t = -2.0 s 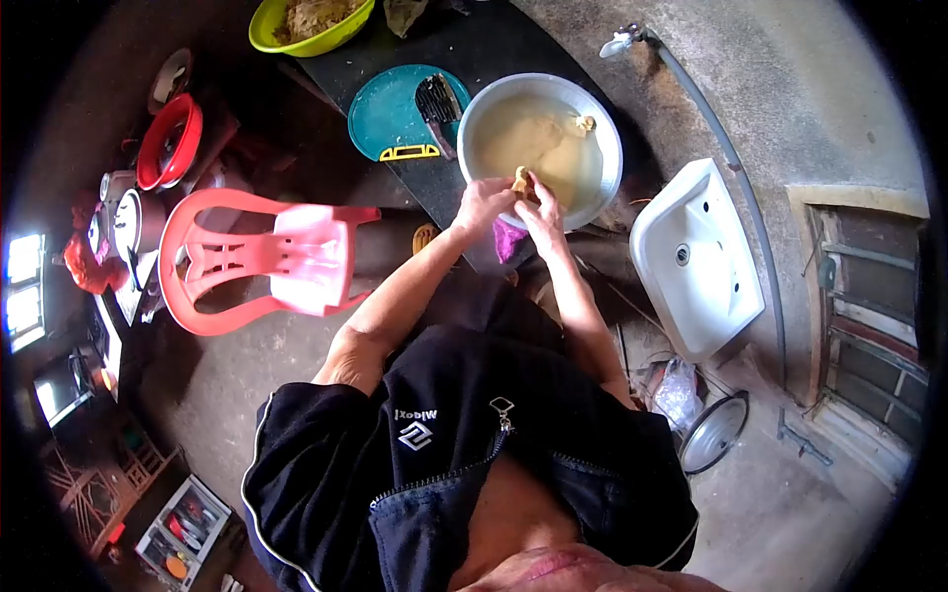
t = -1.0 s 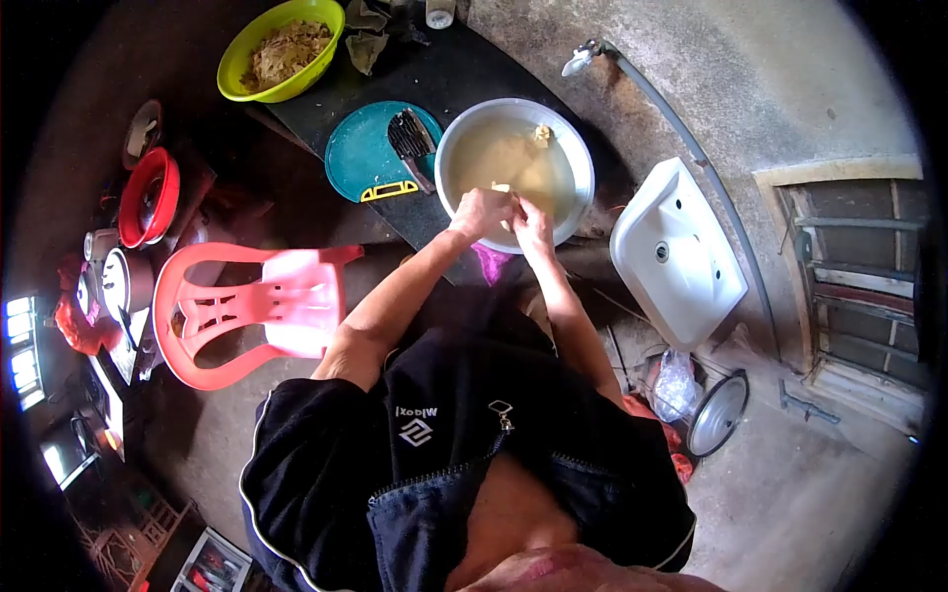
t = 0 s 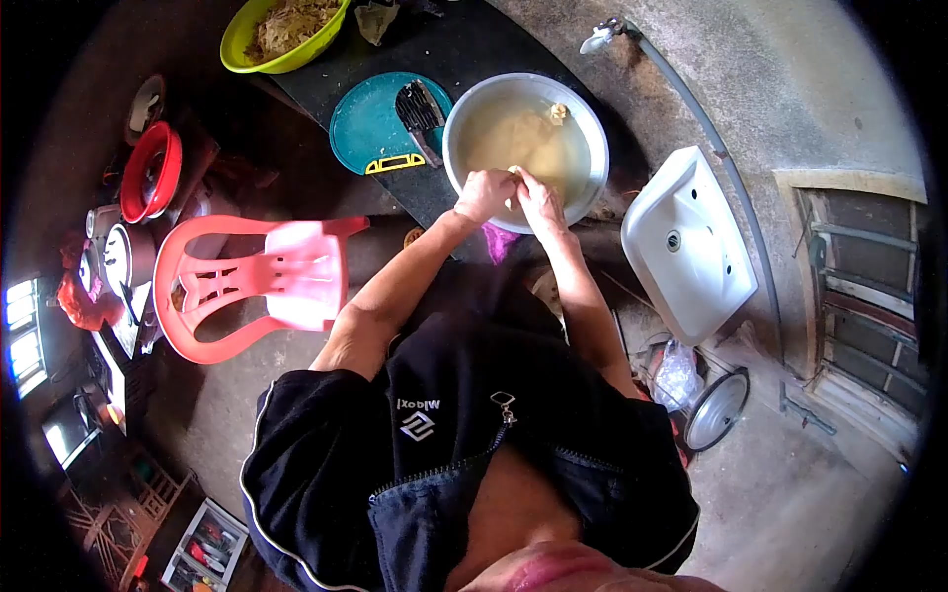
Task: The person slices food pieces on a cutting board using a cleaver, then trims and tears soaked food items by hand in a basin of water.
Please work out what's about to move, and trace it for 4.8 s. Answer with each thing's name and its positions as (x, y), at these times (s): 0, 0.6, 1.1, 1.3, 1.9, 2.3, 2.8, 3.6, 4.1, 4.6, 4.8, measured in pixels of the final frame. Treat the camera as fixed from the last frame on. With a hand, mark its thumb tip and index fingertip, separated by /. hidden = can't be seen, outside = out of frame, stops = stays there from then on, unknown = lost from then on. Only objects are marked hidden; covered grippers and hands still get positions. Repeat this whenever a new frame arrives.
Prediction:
black ribbed cleaver: (419, 114) (419, 114) (409, 105) (444, 66) (563, 171) (555, 183) (557, 207) (543, 159) (547, 218) (563, 238) (584, 220)
pale soaked bamboo shoot slice: (514, 181) (485, 166) (464, 157) (456, 153) (545, 184) (531, 184) (526, 181) (527, 193) (516, 179) (496, 166) (466, 171)
left hand: (515, 184)/(517, 180) (496, 171)/(492, 174) (493, 201)/(487, 200) (495, 169)/(498, 173) (540, 193)/(540, 190) (531, 187)/(532, 186) (527, 181)/(528, 183) (533, 198)/(535, 199) (519, 183)/(522, 184) (482, 162)/(484, 163) (455, 168)/(457, 170)
right hand: (517, 184)/(518, 171) (427, 138)/(428, 125) (396, 140)/(408, 107) (453, 107)/(458, 102) (566, 216)/(578, 209) (561, 229)/(574, 224) (569, 254)/(582, 240) (549, 203)/(558, 208) (553, 260)/(563, 252) (571, 277)/(580, 269) (580, 266)/(587, 258)

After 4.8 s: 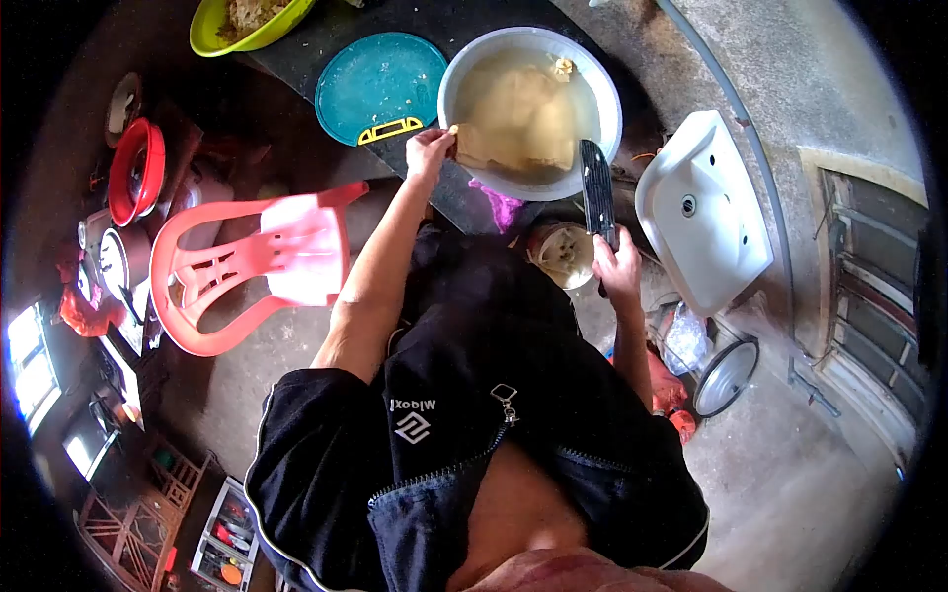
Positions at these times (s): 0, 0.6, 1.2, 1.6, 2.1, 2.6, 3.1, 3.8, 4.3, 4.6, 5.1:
black ribbed cleaver: (597, 189) (615, 235) (615, 149) (577, 91) (582, 84) (539, 108) (549, 105) (547, 123) (559, 108) (546, 133) (558, 114)
pale soaked bamboo shoot slice: (464, 147) (512, 134) stops
broad ridged bamboo shoot slice: hidden (541, 110) (561, 119) (546, 129) (505, 125) (509, 126) (513, 125) (513, 122) (518, 125) (510, 118) (523, 132)
left hand: (453, 133)/(455, 135) (526, 91)/(514, 80) (555, 124)/(548, 114) (556, 163)/(547, 128) (520, 141)/(501, 106) (526, 139)/(515, 107) (525, 132)/(516, 112) (522, 131)/(518, 109) (536, 136)/(535, 117) (531, 128)/(530, 106) (533, 141)/(540, 119)
right hand: (594, 240)/(600, 231) (603, 275)/(618, 263) (597, 181)/(596, 183) (553, 128)/(558, 123) (559, 150)/(563, 137) (541, 175)/(540, 172) (545, 172)/(547, 169) (543, 185)/(547, 188) (550, 176)/(551, 177) (545, 196)/(548, 195) (549, 180)/(551, 179)

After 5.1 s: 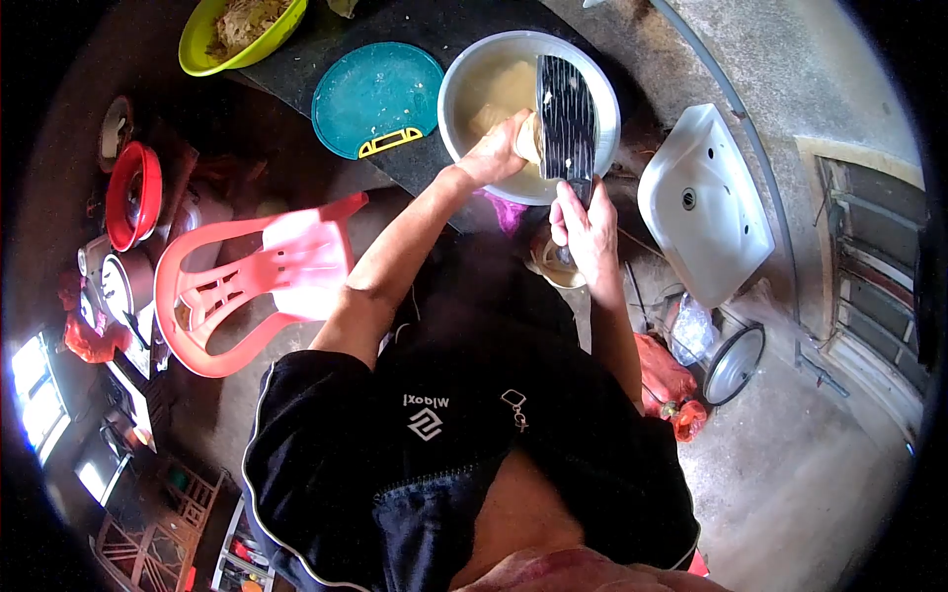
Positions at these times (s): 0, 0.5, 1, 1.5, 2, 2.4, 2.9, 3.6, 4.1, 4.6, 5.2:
black ribbed cleaver: (564, 121) (564, 118) (624, 176) (656, 248) (656, 248) (657, 245) (626, 158) (560, 119) (587, 119) (610, 150) (614, 148)
broad ridged bamboo shoot slice: (527, 139) (530, 144) hidden hidden hidden hidden (562, 152) (549, 147) (573, 143) (584, 142) (582, 134)
left hand: (537, 148)/(543, 125) (532, 152)/(536, 132) (517, 159)/(524, 139) (518, 150)/(520, 134) (535, 160)/(577, 154) (536, 164)/(588, 153) (558, 178)/(569, 124) (546, 158)/(549, 159) (569, 145)/(571, 141) (588, 144)/(582, 139) (588, 144)/(581, 141)
right hand: (559, 188)/(560, 187) (556, 179)/(559, 184) (605, 221)/(606, 225) (638, 282)/(635, 290) (636, 285)/(633, 293) (638, 284)/(636, 284) (609, 201)/(619, 196) (550, 163)/(567, 150) (583, 156)/(596, 152) (597, 192)/(600, 191) (598, 187)/(599, 199)

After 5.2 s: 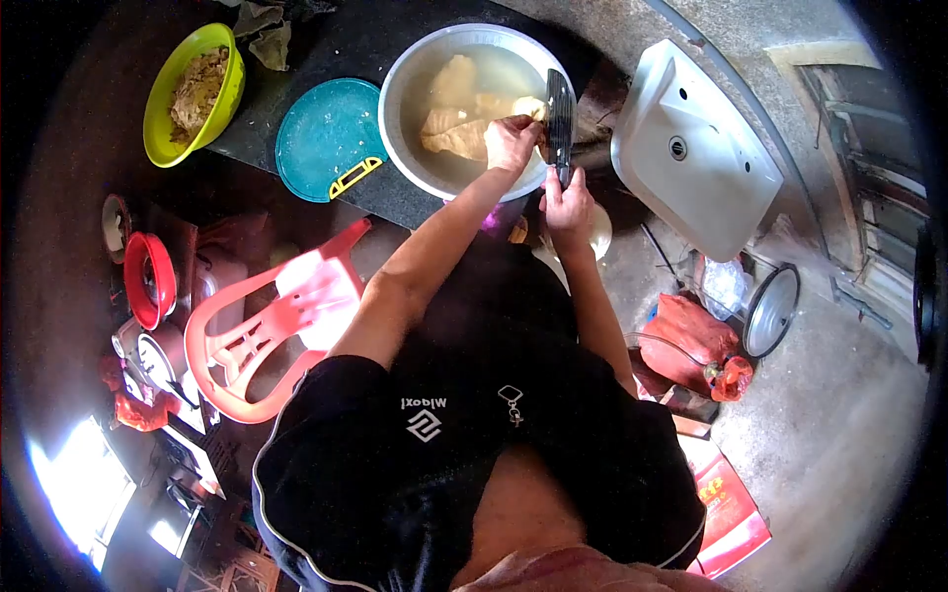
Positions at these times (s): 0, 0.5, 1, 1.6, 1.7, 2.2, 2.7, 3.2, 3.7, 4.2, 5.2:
black ribbed cleaver: (558, 123) (566, 97) (585, 147) (540, 164) (538, 164) (565, 196) (538, 158) (545, 170) (541, 174) (580, 184) (604, 218)
broad ridged bamboo shoot slice: (529, 115) (529, 116) (527, 118) (514, 117) (514, 118) (507, 117) (500, 115) (500, 121) (498, 131) (478, 93) (493, 102)
left hand: (537, 125)/(531, 123) (542, 128)/(541, 131) (517, 109)/(522, 110) (510, 120)/(508, 110) (509, 118)/(508, 109) (496, 110)/(495, 99) (488, 108)/(489, 108) (485, 116)/(490, 115) (476, 126)/(482, 127) (460, 90)/(466, 91) (441, 98)/(428, 111)
right hand: (551, 170)/(559, 181) (553, 137)/(561, 149) (581, 197)/(589, 196) (555, 215)/(568, 199) (550, 212)/(564, 197) (583, 245)/(594, 227) (556, 207)/(566, 193) (568, 217)/(577, 201) (563, 218)/(573, 201) (592, 236)/(599, 220) (608, 264)/(617, 250)

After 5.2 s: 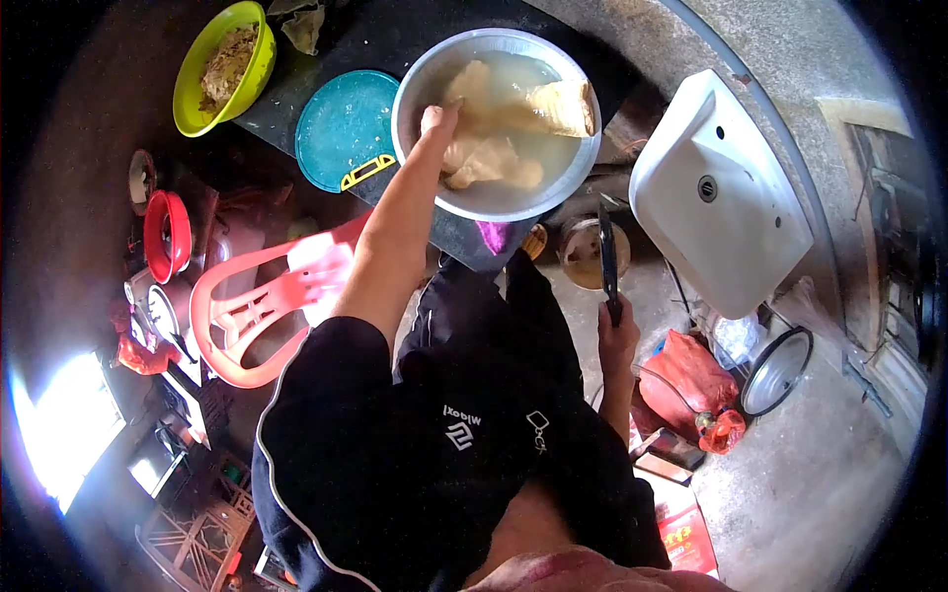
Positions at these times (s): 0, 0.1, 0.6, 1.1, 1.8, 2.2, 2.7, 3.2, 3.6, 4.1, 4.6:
black ribbed cleaver: (607, 258) (602, 253) (549, 224) (494, 126) (495, 118) (490, 123) (509, 128) (518, 116) (536, 148) (550, 136) (555, 136)
tapered pale bamboo shoot slice: (470, 89) (465, 92) (422, 107) (447, 180) (457, 187) (459, 174) (473, 175) (483, 172) (498, 168) (503, 182) (501, 183)
left hand: (463, 102)/(450, 113) (460, 104)/(453, 118) (428, 115)/(420, 111) (450, 130)/(457, 138) (478, 159)/(487, 155) (486, 164)/(493, 161) (496, 173)/(502, 173) (502, 166)/(499, 162) (519, 164)/(527, 163) (525, 175)/(529, 171) (526, 181)/(529, 177)
right hand: (601, 307)/(615, 293) (598, 303)/(611, 288) (555, 279)/(571, 260) (491, 185)/(521, 157) (483, 176)/(510, 151) (488, 182)/(507, 150) (505, 176)/(525, 153) (518, 166)/(530, 149) (536, 204)/(543, 195) (542, 193)/(553, 191) (543, 181)/(557, 178)

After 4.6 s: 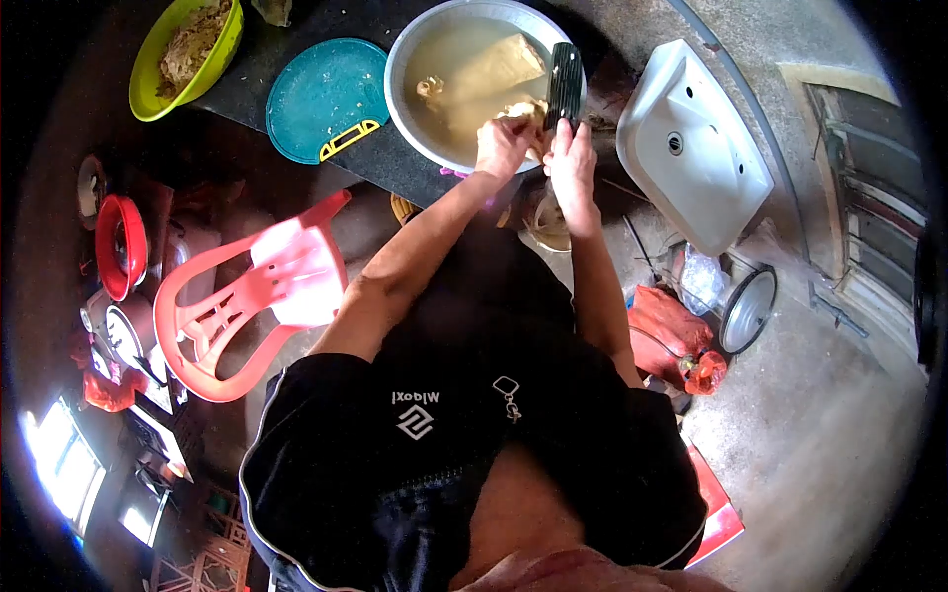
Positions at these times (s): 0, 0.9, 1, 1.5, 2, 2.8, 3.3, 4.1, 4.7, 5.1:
black ribbed cleaver: (563, 87) (545, 93) (541, 90) (530, 137) (520, 138) (542, 184) (389, 152) stops
tapered pale bamboo shoot slice: (529, 123) (522, 121) (522, 122) (514, 113) (499, 110) (453, 47) (430, 41) (492, 98) stops
left hand: (533, 131)/(531, 128) (521, 120)/(528, 123) (523, 127)/(522, 125) (512, 115)/(515, 115) (499, 113)/(502, 108) (444, 46)/(446, 42) (417, 37)/(420, 33) (483, 104)/(488, 109) (497, 103)/(481, 102) (479, 117)/(480, 111)
right hand: (554, 128)/(562, 127) (551, 138)/(560, 138) (547, 136)/(555, 134) (539, 182)/(558, 174) (530, 187)/(546, 177) (551, 228)/(559, 207) (429, 194)/(429, 178) (503, 97)/(503, 103) (501, 107)/(503, 106) (503, 110)/(502, 95)

